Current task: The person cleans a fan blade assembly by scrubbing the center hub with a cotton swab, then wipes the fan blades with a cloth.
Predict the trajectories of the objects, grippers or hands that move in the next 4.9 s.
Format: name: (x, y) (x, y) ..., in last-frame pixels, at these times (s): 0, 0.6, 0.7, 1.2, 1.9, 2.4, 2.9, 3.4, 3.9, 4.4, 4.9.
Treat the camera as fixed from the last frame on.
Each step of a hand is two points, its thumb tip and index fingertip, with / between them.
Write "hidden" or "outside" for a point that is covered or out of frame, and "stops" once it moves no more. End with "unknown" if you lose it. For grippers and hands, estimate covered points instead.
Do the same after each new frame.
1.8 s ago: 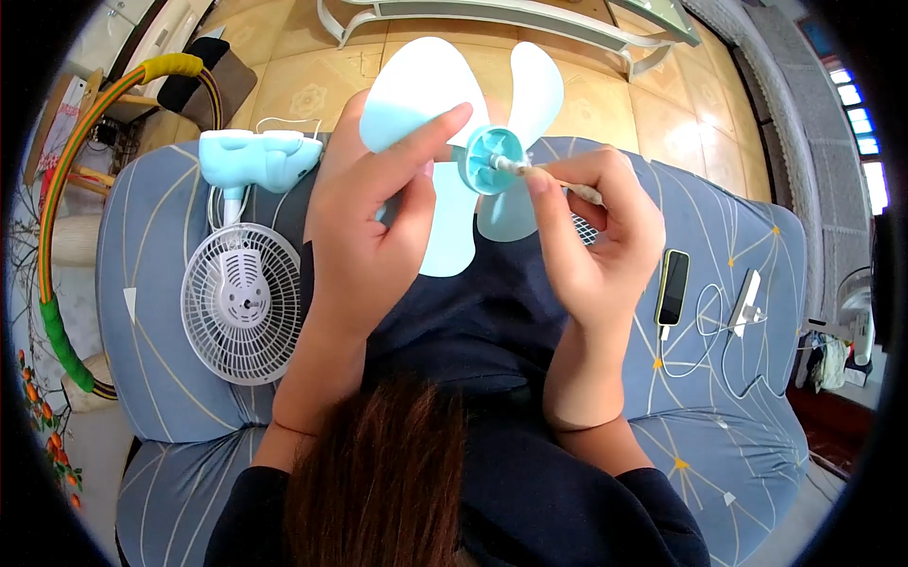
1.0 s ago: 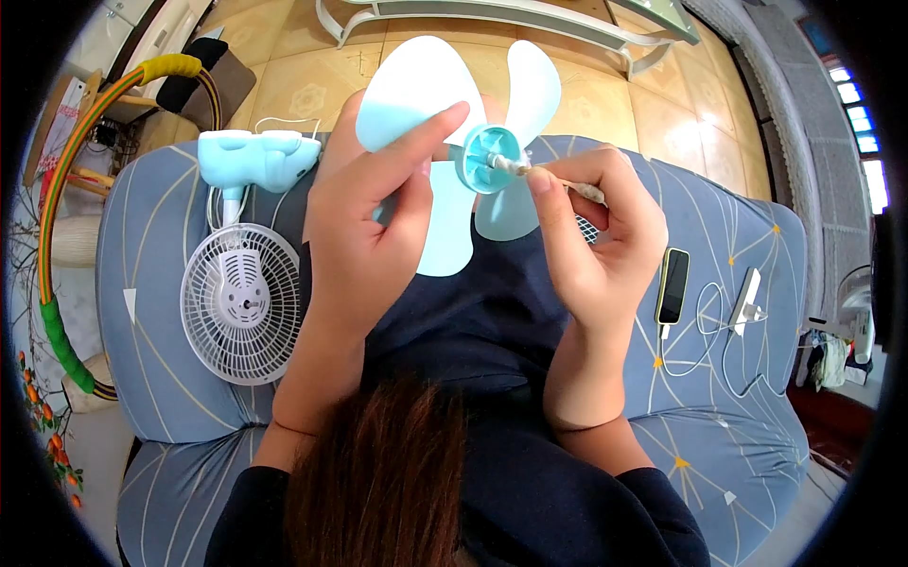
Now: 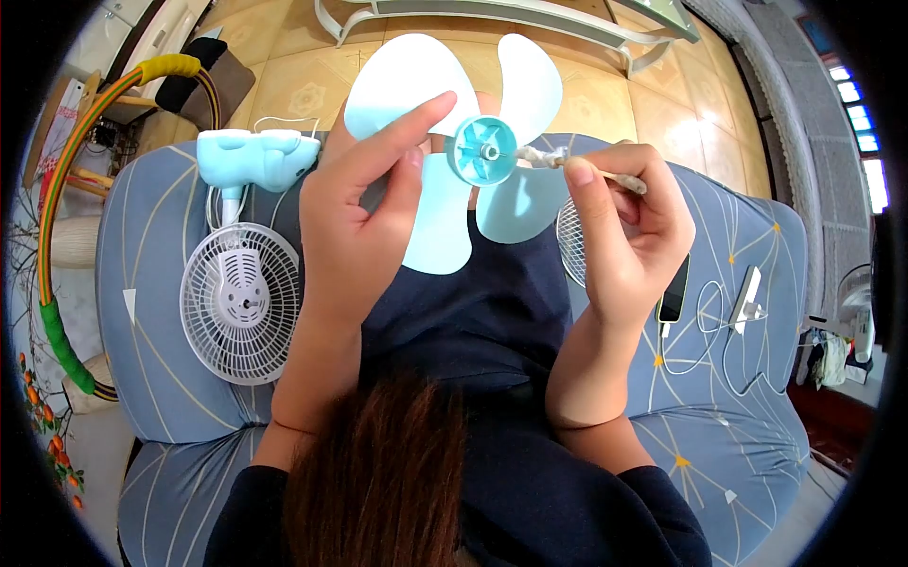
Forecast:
light blue fan blade assembly: (482, 150) (498, 161) (498, 162) (492, 153) (484, 145) (483, 142) (474, 135) (486, 140) (487, 145) (488, 149) (506, 172)
cotton swab: (582, 169) (551, 170) (540, 186) (547, 161) (598, 177) (536, 171) (538, 173) (533, 171) (528, 169) (587, 172) (545, 180)
left hand: (411, 155)/(437, 102) (416, 162)/(448, 103) (421, 161)/(456, 104) (423, 160)/(440, 104) (406, 158)/(437, 101) (403, 165)/(437, 105) (399, 157)/(433, 96) (406, 163)/(445, 104) (406, 164)/(446, 108) (406, 162)/(441, 106) (426, 188)/(483, 132)
right hand: (566, 163)/(580, 175) (543, 179)/(551, 182) (532, 184)/(534, 183) (537, 165)/(542, 166) (574, 174)/(586, 183) (515, 174)/(534, 182) (516, 176)/(536, 184) (513, 171)/(531, 180) (517, 169)/(526, 180) (563, 163)/(578, 176) (521, 180)/(535, 184)

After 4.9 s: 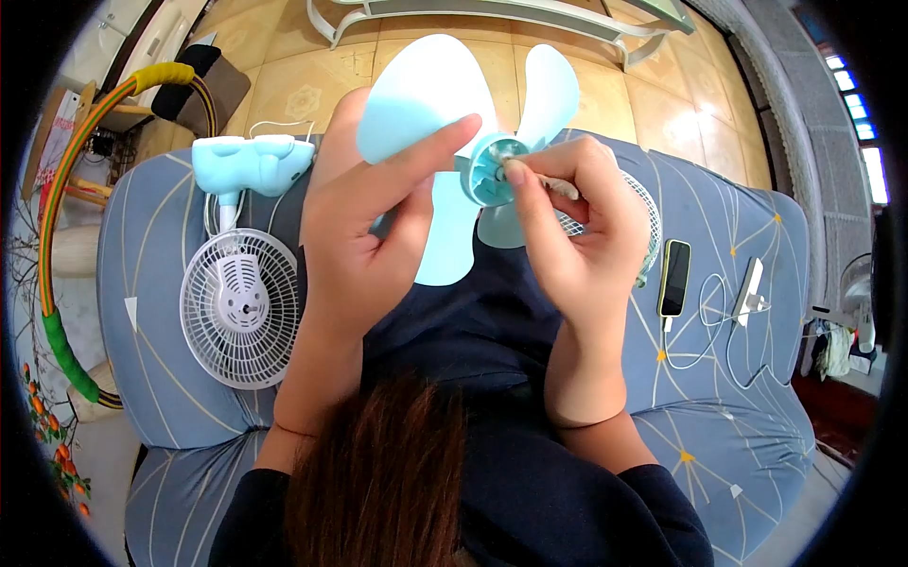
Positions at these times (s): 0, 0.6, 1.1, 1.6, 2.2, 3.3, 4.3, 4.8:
light blue fan blade assembly: (495, 170) (484, 154) (484, 150) (477, 147) (479, 153) (493, 173) stops
cotton swab: (536, 177) (522, 189) (498, 185) (496, 180) (554, 160) (541, 173) (529, 161) (529, 162)
left hand: (416, 189)/(470, 130) (400, 167)/(445, 112) (404, 165)/(441, 110) (403, 156)/(428, 106) (405, 160)/(430, 106) (423, 179)/(454, 128) (420, 169)/(449, 118) (424, 171)/(454, 122)
right hand: (511, 178)/(526, 182) (506, 182)/(514, 186) (487, 180)/(490, 180) (484, 172)/(487, 173) (536, 154)/(546, 165) (522, 176)/(530, 182) (511, 164)/(520, 165) (511, 167)/(520, 168)

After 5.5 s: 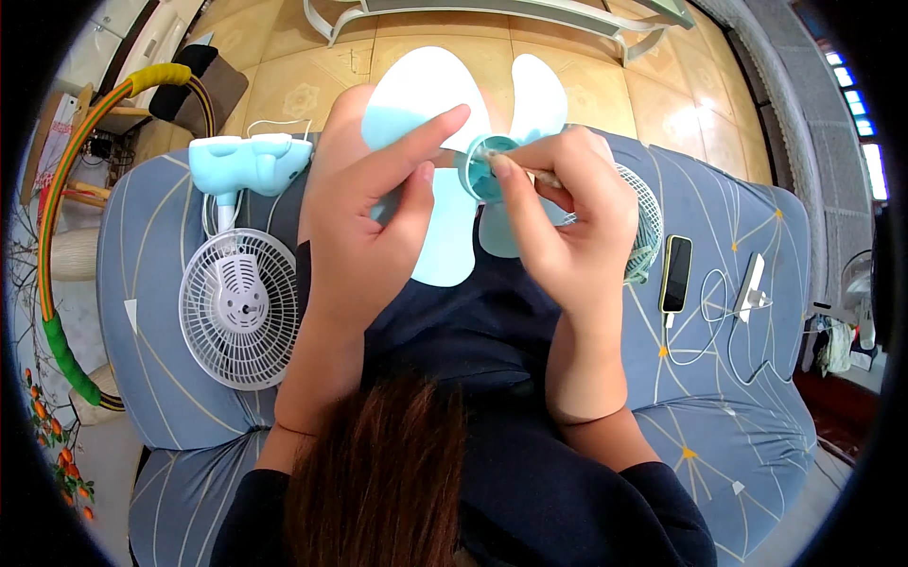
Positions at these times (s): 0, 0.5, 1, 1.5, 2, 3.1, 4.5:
light blue fan blade assembly: (494, 169) (503, 177) (503, 176) (497, 175) (495, 177) (449, 163) (451, 165)
cotton swab: (519, 167) (556, 141) (555, 156) (538, 171) (581, 152) (597, 129) (565, 163)
left hand: (420, 179)/(458, 126) (427, 179)/(480, 126) (430, 182)/(477, 121) (428, 174)/(475, 121) (411, 171)/(448, 113) (368, 168)/(364, 89) (381, 169)/(383, 80)
right hand: (502, 170)/(512, 174) (542, 149)/(548, 140) (536, 157)/(544, 157) (527, 175)/(538, 180) (563, 154)/(572, 160) (609, 130)/(591, 123) (588, 179)/(591, 174)

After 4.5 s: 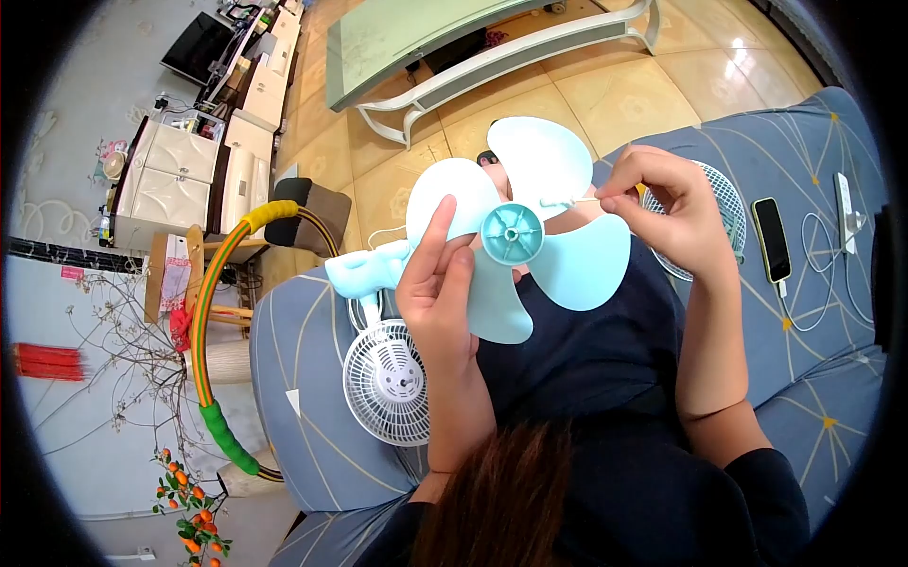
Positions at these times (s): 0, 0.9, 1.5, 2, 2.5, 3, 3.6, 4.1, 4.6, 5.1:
light blue fan blade assembly: (511, 234) (519, 241) (497, 230) (511, 226) (517, 224) (519, 224) (509, 220) (519, 224) (530, 228) (530, 229)
cotton swab: (587, 198) (579, 200) (594, 193) (571, 204) (561, 205) (566, 212) (564, 221) (563, 224) (561, 230) (564, 232)
left hand: (466, 252)/(446, 195) (469, 254)/(451, 198) (449, 250)/(424, 201) (462, 250)/(434, 202) (469, 249)/(454, 203) (469, 249)/(453, 200) (464, 248)/(453, 199) (473, 255)/(469, 205) (487, 261)/(488, 209) (483, 258)/(479, 208)
right hand: (609, 202)/(611, 196) (604, 204)/(606, 198) (618, 197)/(618, 195) (598, 212)/(608, 210) (580, 216)/(594, 212) (574, 218)/(589, 214) (583, 225)/(596, 223) (580, 231)/(592, 225) (562, 233)/(577, 230) (573, 237)/(590, 237)

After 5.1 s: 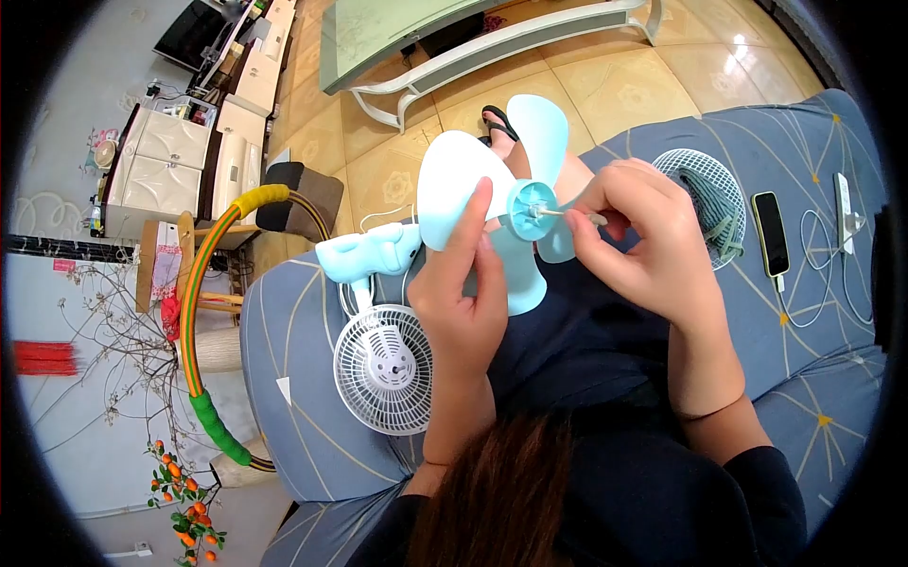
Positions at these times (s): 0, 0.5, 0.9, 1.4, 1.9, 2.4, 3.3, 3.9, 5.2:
light blue fan blade assembly: (531, 210) (520, 208) (526, 210) (529, 209) (528, 207) (511, 204) (514, 206) (502, 203) (515, 208)
left hand: (480, 240)/(477, 187) (471, 236)/(467, 182) (474, 236)/(472, 185) (476, 234)/(474, 182) (476, 234)/(475, 181) (459, 232)/(455, 179) (459, 237)/(446, 185) (453, 233)/(437, 182) (463, 233)/(453, 182)
right hand: (577, 219)/(595, 220) (585, 218)/(601, 219) (571, 217)/(586, 218) (570, 214)/(585, 216) (573, 215)/(588, 216) (588, 211)/(601, 215) (559, 211)/(581, 214) (565, 216)/(596, 225) (574, 201)/(595, 209)

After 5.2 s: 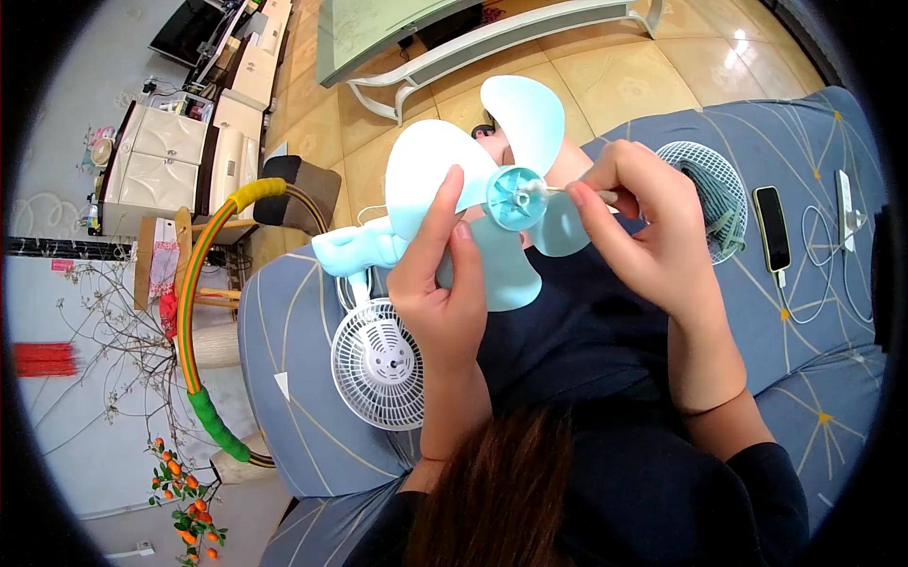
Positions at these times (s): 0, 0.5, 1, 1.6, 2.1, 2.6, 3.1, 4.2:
light blue fan blade assembly: (515, 198) (519, 198) (520, 198) (514, 200) (532, 207) (533, 205) (542, 206) (521, 202)
cotton swab: (569, 191) (579, 183) (582, 181) (591, 190) (566, 202) (572, 194) (570, 209) (571, 197)
left hand: (461, 225)/(450, 173) (463, 226)/(450, 174) (463, 226)/(450, 175) (459, 228)/(448, 176) (475, 231)/(472, 180) (474, 228)/(471, 177) (482, 229)/(489, 177) (466, 225)/(451, 169)
right hand: (576, 192)/(598, 200) (588, 184)/(607, 195) (583, 183)/(607, 197) (590, 193)/(617, 206) (567, 208)/(594, 213) (575, 198)/(607, 206) (560, 215)/(591, 220) (581, 197)/(600, 208)

